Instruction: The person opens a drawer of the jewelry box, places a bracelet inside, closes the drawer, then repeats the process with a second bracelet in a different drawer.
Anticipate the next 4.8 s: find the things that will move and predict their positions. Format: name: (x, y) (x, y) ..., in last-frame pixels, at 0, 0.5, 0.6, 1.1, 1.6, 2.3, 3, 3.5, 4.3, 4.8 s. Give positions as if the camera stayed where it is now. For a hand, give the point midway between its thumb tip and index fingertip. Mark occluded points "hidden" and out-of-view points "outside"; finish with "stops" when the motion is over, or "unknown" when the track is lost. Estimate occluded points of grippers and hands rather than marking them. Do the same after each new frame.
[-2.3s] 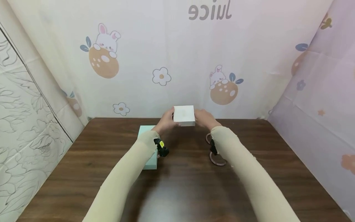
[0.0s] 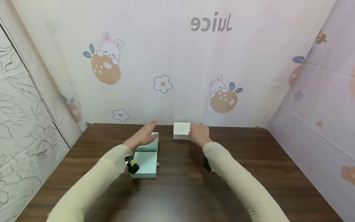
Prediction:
mint green jewelry box with drawer: (145, 165) (145, 165) (145, 165) (142, 166) (144, 167) (148, 164) (164, 164) (173, 165) (180, 168) (179, 168)
left hand: (163, 127) (141, 148) (141, 153) (142, 164) (145, 164) (148, 161) (162, 160) (171, 161) (178, 165) (179, 164)
right hand: (198, 132) (184, 145) (180, 149) (163, 167) (163, 166) (166, 163) (181, 162) (189, 164) (195, 167) (196, 167)

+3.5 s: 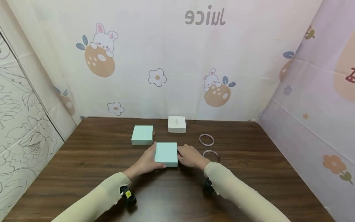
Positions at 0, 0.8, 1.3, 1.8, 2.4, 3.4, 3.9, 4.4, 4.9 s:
mint green jewelry box with drawer: (166, 154) (173, 158) stops
left hand: (165, 153) (172, 156) stops
right hand: (183, 156) (189, 158) (190, 159) (190, 159) (191, 159) (194, 159) (196, 159) stops

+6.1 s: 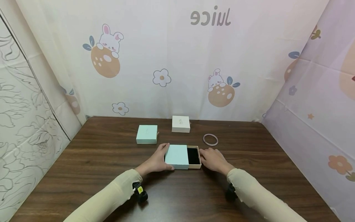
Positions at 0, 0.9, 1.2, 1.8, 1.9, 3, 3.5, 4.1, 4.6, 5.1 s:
right hand: (207, 159) (210, 159) (211, 160) (212, 160) (212, 160) (230, 159) (229, 158) (231, 158) (232, 155) (230, 152)

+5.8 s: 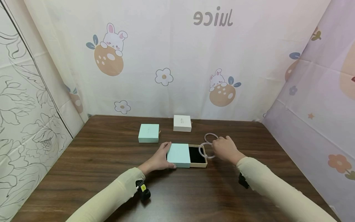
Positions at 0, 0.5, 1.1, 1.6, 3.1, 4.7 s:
pale pink bangle bracelet: (207, 150) (201, 151) (198, 153) (197, 153) (197, 154) (194, 154)
right hand: (221, 150) (215, 151) (212, 151) (210, 150) (212, 151) (212, 158)

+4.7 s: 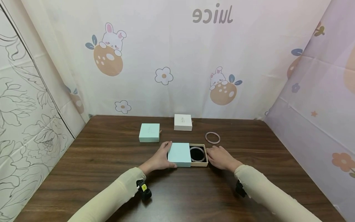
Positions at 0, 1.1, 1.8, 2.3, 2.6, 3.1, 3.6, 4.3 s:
right hand: (213, 157) (209, 156) (206, 156) (204, 156) (202, 156) (199, 156) (196, 156) (196, 156)

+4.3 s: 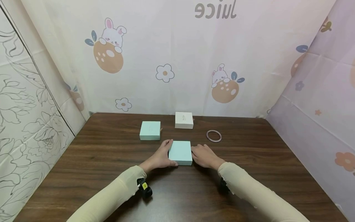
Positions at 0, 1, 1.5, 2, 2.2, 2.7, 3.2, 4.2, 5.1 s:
mint green jewelry box with drawer: (180, 153) (182, 153) (186, 148) (193, 137) (195, 134) (203, 124) (208, 117) (207, 120) (208, 120)
left hand: (181, 151) (182, 152) (186, 147) (192, 136) (195, 133) (203, 124) (209, 117) stops
right hand: (197, 154) (197, 154) (201, 149) (204, 137) (209, 134) (216, 124) (222, 117) (220, 122) (223, 122)

